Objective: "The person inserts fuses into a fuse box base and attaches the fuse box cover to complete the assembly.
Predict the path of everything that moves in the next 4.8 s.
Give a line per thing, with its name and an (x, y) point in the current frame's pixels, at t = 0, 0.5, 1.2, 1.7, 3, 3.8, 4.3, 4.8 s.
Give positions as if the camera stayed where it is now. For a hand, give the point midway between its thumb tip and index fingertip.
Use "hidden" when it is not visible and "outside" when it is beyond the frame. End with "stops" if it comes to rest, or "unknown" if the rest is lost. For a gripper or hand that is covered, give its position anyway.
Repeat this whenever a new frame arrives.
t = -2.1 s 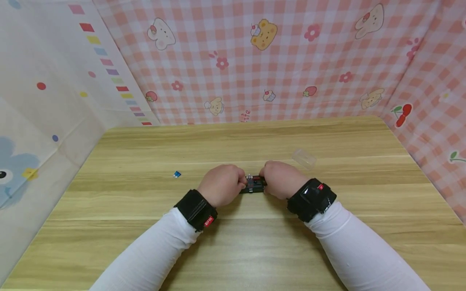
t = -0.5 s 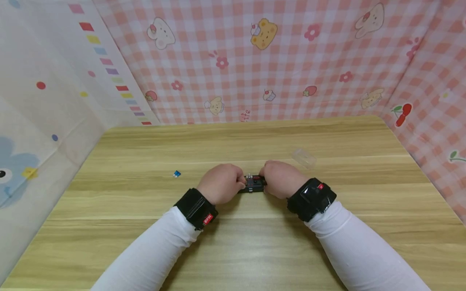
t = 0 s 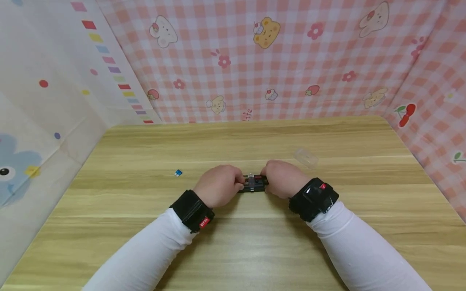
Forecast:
small blue fuse: (178, 172) hidden hidden hidden hidden (193, 168) (209, 169) (222, 174)
left hand: (241, 184) (209, 168) (185, 168) (183, 169) (183, 169) (195, 166) (211, 168) (222, 173)

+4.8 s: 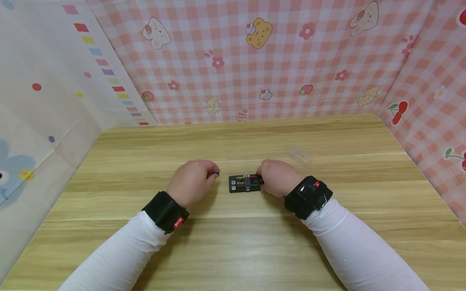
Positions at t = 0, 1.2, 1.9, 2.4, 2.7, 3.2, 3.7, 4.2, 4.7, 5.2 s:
black fuse box base: (246, 184) (247, 184) (251, 185) (255, 185) stops
small blue fuse: (217, 174) (240, 179) (249, 181) (254, 181) (255, 181) hidden hidden hidden hidden hidden
left hand: (218, 174) (238, 179) (247, 180) (251, 179) stops

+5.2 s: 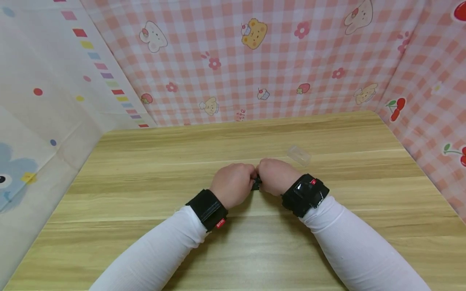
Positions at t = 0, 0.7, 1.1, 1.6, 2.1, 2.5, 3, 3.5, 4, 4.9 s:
black fuse box base: (256, 185) (256, 185) (255, 186) (255, 186) (255, 186) (254, 185) (245, 182) stops
left hand: (251, 179) (251, 179) (250, 181) (249, 181) (251, 179) (250, 180) (236, 174) (230, 180) stops
right hand: (260, 182) (259, 182) (259, 182) (259, 182) (259, 183) (259, 183) (258, 184) (257, 184) (255, 182) (296, 149)

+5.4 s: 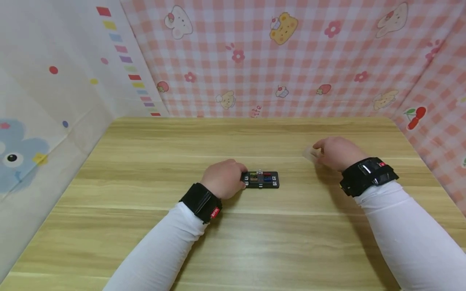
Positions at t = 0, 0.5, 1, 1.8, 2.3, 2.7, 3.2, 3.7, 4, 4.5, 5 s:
clear plastic fuse box cover: (313, 154) (313, 155) (313, 154) (292, 156) (276, 162) (270, 167) (264, 172) (260, 174) (259, 176) stops
right hand: (311, 152) (312, 152) (310, 152) (290, 156) (274, 162) (269, 167) (262, 170) (260, 173) (259, 176) stops

